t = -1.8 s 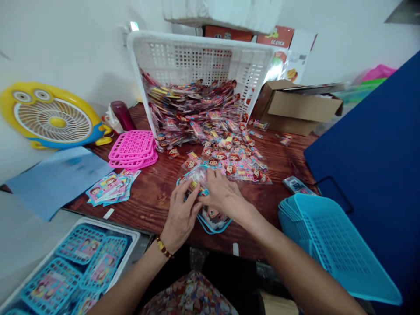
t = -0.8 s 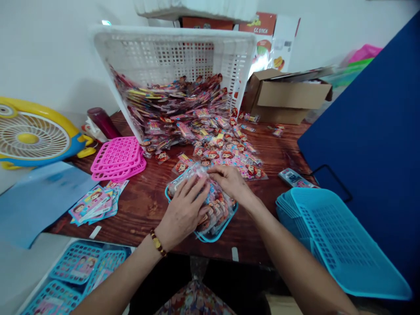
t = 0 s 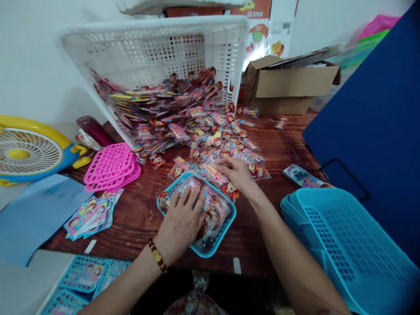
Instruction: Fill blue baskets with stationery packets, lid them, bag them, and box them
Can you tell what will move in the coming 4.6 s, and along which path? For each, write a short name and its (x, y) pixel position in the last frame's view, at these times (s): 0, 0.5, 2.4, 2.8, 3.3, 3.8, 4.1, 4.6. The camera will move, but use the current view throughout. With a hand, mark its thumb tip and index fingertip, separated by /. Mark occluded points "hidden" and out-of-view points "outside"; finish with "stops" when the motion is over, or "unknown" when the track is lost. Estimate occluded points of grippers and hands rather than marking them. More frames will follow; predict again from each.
blue perforated basket lid: hidden hidden outside outside outside (241, 313) (178, 243) (189, 196)
right hand: (214, 169)/(213, 167) (218, 179)/(215, 174) outside outside outside (302, 288)/(284, 277) (227, 226)/(224, 205) (224, 187)/(218, 188)

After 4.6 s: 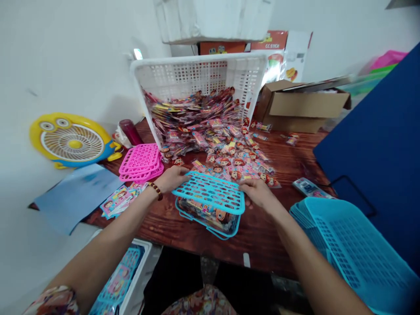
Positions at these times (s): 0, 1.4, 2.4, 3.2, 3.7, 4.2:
blue perforated basket lid: (210, 192) (208, 203) (212, 205) (217, 205) stops
left hand: (194, 178)/(194, 177) (190, 185)/(189, 176) (201, 186)/(202, 179) (211, 178)/(207, 180) (212, 178)/(209, 179) (214, 180)/(212, 178)
right hand: (240, 187)/(235, 188) (224, 226)/(229, 191) (221, 220)/(230, 193) (245, 198)/(246, 188) (246, 200)/(244, 190) (246, 202)/(245, 191)

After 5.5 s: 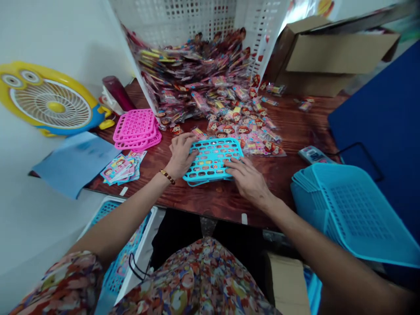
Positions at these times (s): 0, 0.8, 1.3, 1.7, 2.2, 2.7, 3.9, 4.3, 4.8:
blue plastic basket with handles: (213, 166) (213, 165) (215, 165) (206, 172) (210, 179) (206, 175) stops
blue perforated basket lid: (213, 160) (213, 160) (215, 160) (205, 167) (197, 177) (203, 174) (198, 172) stops
left hand: (198, 151)/(200, 143) (204, 183)/(207, 160) (204, 190)/(212, 168) (206, 168)/(202, 156) (197, 181)/(203, 159) (201, 186)/(210, 164) (202, 169)/(212, 153) (204, 172)/(211, 154) (207, 172)/(209, 153)
right hand: (237, 176)/(226, 175) (227, 179)/(219, 172) (229, 182)/(219, 175) (202, 196)/(195, 185) (231, 180)/(224, 171) (220, 175)/(211, 168) (205, 171)/(210, 162) (208, 148)/(208, 146) (205, 146)/(201, 147)

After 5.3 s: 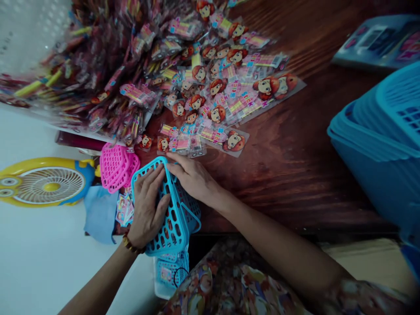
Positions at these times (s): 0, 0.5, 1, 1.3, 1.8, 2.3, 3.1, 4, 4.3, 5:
blue plastic basket with handles: (171, 206) (172, 205) (171, 204) (169, 202) (169, 205) (168, 202) (160, 215) (160, 214) (157, 228) (163, 218)
blue perforated basket lid: (159, 207) (160, 208) (162, 206) (160, 204) (160, 207) (158, 205) (156, 211) (160, 207) (158, 220) (163, 214)
left hand: (168, 195)/(166, 171) (170, 197)/(168, 172) (176, 198)/(170, 170) (178, 198)/(169, 168) (177, 197)/(168, 168) (177, 196)/(169, 168) (170, 184)/(160, 163) (147, 208)/(140, 189) (129, 208)/(135, 197) (134, 197)/(145, 196)
right hand: (173, 169)/(165, 160) (186, 232)/(178, 202) (180, 220)/(179, 209) (181, 219)/(179, 211) (164, 152)/(164, 154) (163, 154)/(159, 160) (186, 201)/(181, 178) (172, 197)/(169, 171) (167, 195)/(161, 175) (155, 209)/(153, 185)

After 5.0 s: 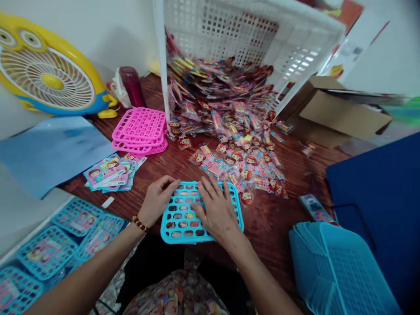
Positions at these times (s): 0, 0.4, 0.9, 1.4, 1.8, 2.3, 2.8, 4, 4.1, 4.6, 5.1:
blue plastic basket with handles: (201, 215) (200, 211) (198, 220) (197, 205) (202, 209) (204, 205) stops
blue perforated basket lid: (201, 212) (200, 207) (198, 216) (197, 200) (203, 205) (206, 200) stops
cartoon label card: hidden hidden hidden hidden hidden (109, 167) (101, 160) (194, 199) stops
clear plastic bag: hidden hidden hidden hidden hidden hidden hidden (46, 149) (53, 150) (55, 150) (32, 147)
left hand: (179, 180)/(179, 184) (212, 209)/(212, 191) (216, 213)/(216, 190) (199, 195)/(202, 181) (197, 191)/(202, 177) (106, 171)/(98, 166) (92, 158)/(87, 159) (79, 154)/(82, 153) (68, 164)/(64, 162) (57, 153)/(57, 154) (21, 151)/(41, 153)
right hand: (192, 203)/(196, 184) (226, 177)/(225, 187) (223, 178)/(228, 185) (204, 201)/(206, 182) (201, 199)/(209, 182) (199, 197)/(210, 183) (204, 197)/(210, 184) (211, 186)/(208, 176) (201, 182)/(197, 172) (117, 172)/(117, 174) (56, 148)/(46, 145)

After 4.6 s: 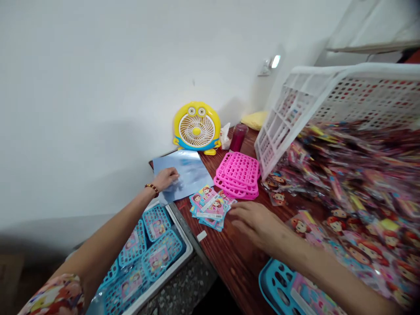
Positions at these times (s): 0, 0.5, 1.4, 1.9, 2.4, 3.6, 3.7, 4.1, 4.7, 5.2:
blue plastic basket with handles: (289, 296) (289, 296) (289, 296) (289, 296) (289, 296) (289, 296) (289, 296) (289, 296) outside outside
blue perforated basket lid: (295, 291) (295, 291) (295, 291) (295, 291) (295, 291) (295, 291) (295, 291) (295, 291) outside outside
cartoon label card: (316, 300) (316, 300) (316, 300) (316, 300) (316, 300) (316, 300) (316, 300) (316, 300) outside outside
clear plastic bag: (182, 174) (180, 173) (218, 177) (276, 224) (272, 176) (293, 216) (286, 218) (262, 225) (297, 225) (310, 225)
left hand: (181, 176)/(179, 176) (171, 172)/(178, 175) (199, 168)/(213, 163) (255, 203)/(285, 200) (217, 211)/(241, 202) (248, 228)/(268, 205) (246, 235)/(264, 211) (244, 270)/(254, 243) (273, 256)/(281, 237) (274, 246)/(280, 237)
right hand: (235, 219)/(229, 219) (191, 177)/(184, 172) (220, 176)/(209, 170) unknown

